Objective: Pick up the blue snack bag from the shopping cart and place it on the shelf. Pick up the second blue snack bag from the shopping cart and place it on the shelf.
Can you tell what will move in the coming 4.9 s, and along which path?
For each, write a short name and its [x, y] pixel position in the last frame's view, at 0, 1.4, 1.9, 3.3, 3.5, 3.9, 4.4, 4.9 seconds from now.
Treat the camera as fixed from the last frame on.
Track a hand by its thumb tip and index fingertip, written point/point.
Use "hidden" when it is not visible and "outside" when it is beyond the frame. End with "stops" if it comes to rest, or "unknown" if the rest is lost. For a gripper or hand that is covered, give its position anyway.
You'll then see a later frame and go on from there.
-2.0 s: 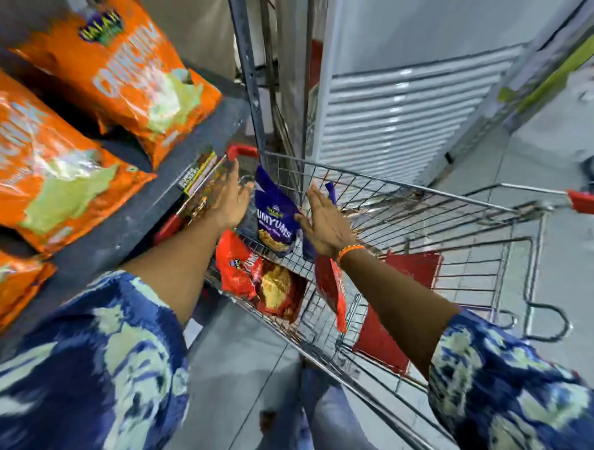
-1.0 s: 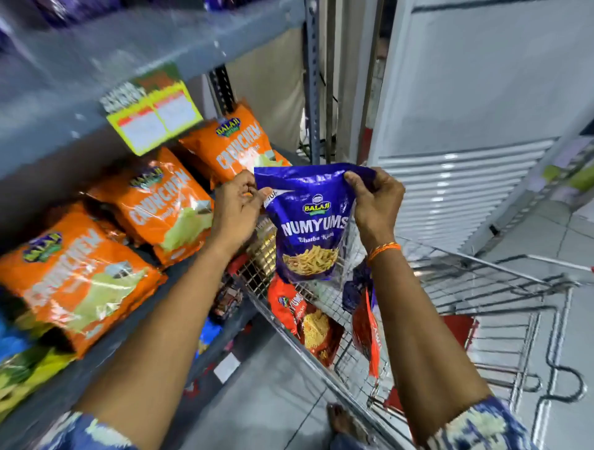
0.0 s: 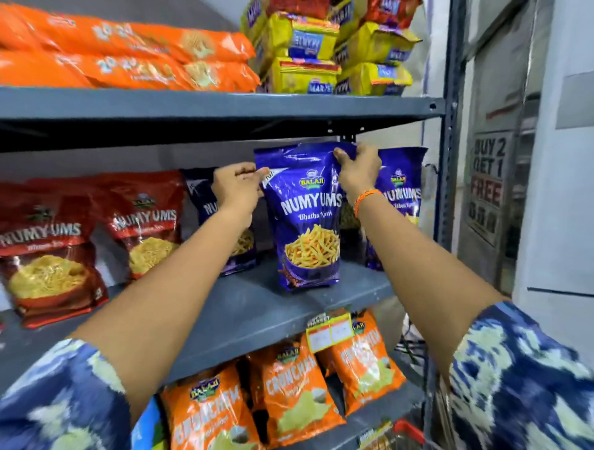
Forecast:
blue Numyums snack bag: outside outside outside outside outside [425, 415] [325, 274] [230, 234]
left hand: [267, 171]/[260, 169] [314, 220]/[301, 205] [449, 415]/[440, 388] outside outside outside/[404, 444] [334, 367]/[313, 327] [249, 298]/[231, 273]
right hand: [337, 148]/[345, 152] [394, 223]/[383, 193] outside/[530, 410] outside [463, 429]/[463, 431] [437, 338]/[441, 346] [350, 163]/[350, 169] [239, 154]/[240, 155]

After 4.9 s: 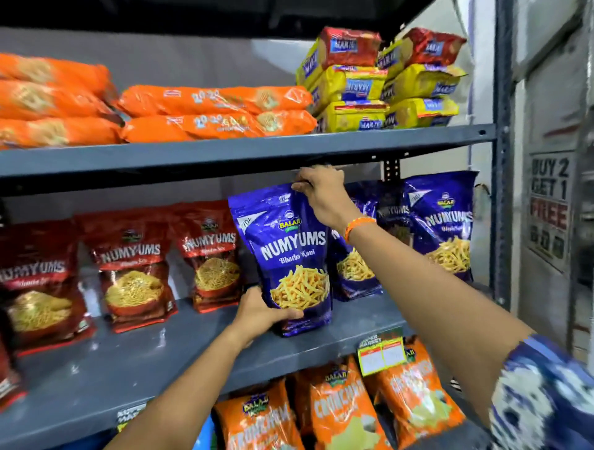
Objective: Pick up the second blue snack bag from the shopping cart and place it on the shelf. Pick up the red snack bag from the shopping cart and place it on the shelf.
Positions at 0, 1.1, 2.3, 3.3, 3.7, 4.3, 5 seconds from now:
red Numyums snack bag: hidden hidden outside outside [406, 355] [183, 278] [185, 269]
left hand: [304, 317]/[285, 294] [284, 292]/[242, 273] outside outside [391, 429]/[364, 406] [181, 322]/[174, 292] [182, 306]/[165, 285]
right hand: [296, 186]/[296, 186] [370, 222]/[358, 204] outside [544, 412]/[552, 416] [426, 256]/[425, 254] [206, 203]/[213, 198] [213, 202]/[221, 192]

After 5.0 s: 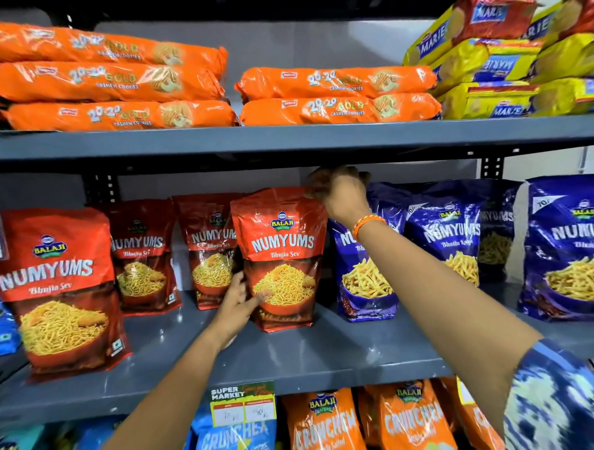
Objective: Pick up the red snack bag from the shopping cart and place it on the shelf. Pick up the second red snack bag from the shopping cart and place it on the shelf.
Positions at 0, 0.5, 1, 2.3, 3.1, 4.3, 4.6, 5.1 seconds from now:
red Numyums snack bag: outside outside outside outside [417, 364] [189, 270] [192, 268] [184, 273]
left hand: [267, 294]/[250, 271] [361, 365]/[327, 320] outside outside [363, 263]/[355, 267] [175, 217]/[139, 217] [202, 310]/[163, 288] [197, 340]/[163, 307]
right hand: [306, 192]/[314, 181] [496, 293]/[504, 273] outside outside outside/[464, 434] [203, 331]/[249, 301] [278, 309]/[324, 284] [277, 319]/[307, 281]

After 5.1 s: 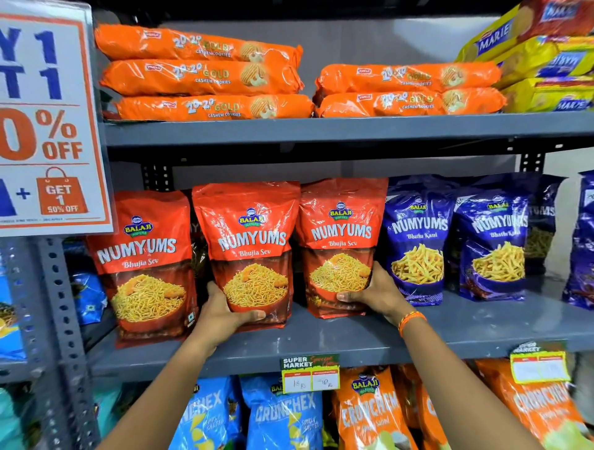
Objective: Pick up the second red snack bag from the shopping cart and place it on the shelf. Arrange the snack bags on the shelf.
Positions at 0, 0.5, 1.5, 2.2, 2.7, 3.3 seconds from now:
blue Numyums snack bag: [497, 243] [497, 243] [496, 242] [502, 236] [540, 244] [558, 250]
blue Numyums snack bag: [417, 244] [417, 244] [421, 241] [423, 245] [437, 249] [453, 252]
red Numyums snack bag: [340, 247] [351, 255] stops
left hand: [265, 315]/[230, 285] [259, 323]/[225, 288] [445, 287]/[390, 265] [440, 286]/[396, 269] [458, 294]/[414, 276] [460, 291]/[411, 264]
right hand: [335, 299]/[358, 266] [348, 313]/[370, 276] [480, 284]/[531, 262] [472, 278]/[522, 262] [519, 292]/[564, 262] [543, 277]/outside

